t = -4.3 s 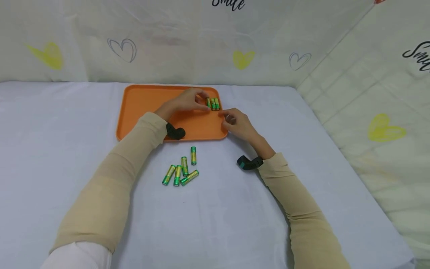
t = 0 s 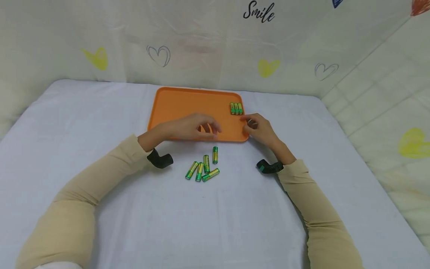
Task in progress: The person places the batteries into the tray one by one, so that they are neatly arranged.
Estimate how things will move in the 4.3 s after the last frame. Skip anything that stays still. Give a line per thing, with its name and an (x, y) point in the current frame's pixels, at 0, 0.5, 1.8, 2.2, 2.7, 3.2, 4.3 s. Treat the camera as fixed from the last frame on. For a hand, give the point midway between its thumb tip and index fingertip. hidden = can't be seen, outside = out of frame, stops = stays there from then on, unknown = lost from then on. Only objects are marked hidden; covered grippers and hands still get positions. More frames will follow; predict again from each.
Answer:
green and yellow battery: (191, 170) (191, 170) (191, 170) (190, 168) (193, 165) (196, 162) (211, 133)
left hand: (223, 136) (212, 149) (197, 171) (197, 169) (199, 166) (203, 163) (217, 134)

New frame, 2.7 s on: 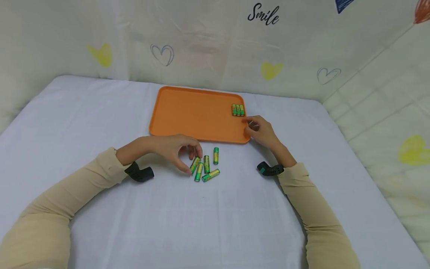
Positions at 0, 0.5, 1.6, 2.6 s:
green and yellow battery: (194, 165) (197, 162) (213, 134) (219, 119)
left hand: (201, 166) (204, 163) (219, 134) (226, 119)

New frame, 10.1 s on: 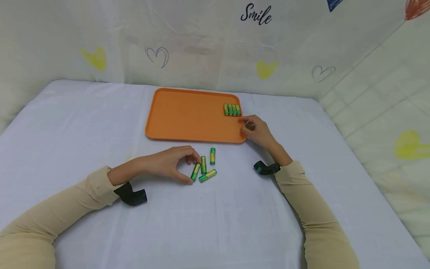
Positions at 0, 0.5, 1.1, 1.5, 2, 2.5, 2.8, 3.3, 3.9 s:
green and yellow battery: (196, 172) (195, 166) (197, 154) (198, 142) (203, 131) (206, 124) (208, 120) (213, 114) (219, 108)
left hand: (202, 174) (201, 168) (202, 157) (203, 145) (208, 133) (212, 125) (214, 121) (219, 114) (224, 109)

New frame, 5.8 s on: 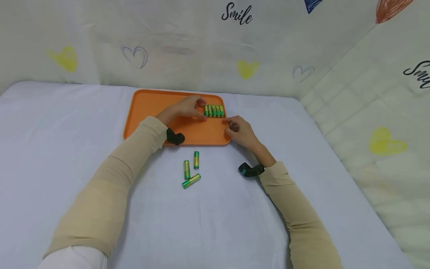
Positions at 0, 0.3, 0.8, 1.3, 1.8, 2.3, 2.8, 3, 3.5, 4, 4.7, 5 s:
left hand: (212, 111) (210, 111) (206, 114) (201, 116) (201, 122) (200, 130) (197, 133) (194, 134) (188, 145) (190, 163) (192, 170) (193, 170)

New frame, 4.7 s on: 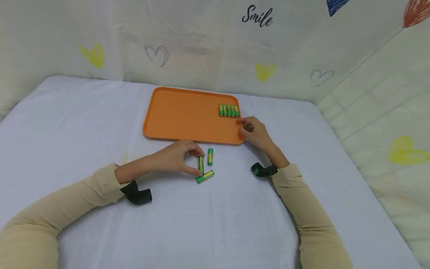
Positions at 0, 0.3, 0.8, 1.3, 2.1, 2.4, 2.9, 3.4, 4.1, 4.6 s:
green and yellow battery: (201, 165) (201, 165) (200, 162) (201, 147) (202, 128) (205, 125) (209, 118) (212, 112) (216, 109) (218, 110)
left hand: (207, 167) (207, 167) (207, 164) (205, 150) (207, 129) (211, 125) (215, 118) (219, 112) (223, 109) (224, 110)

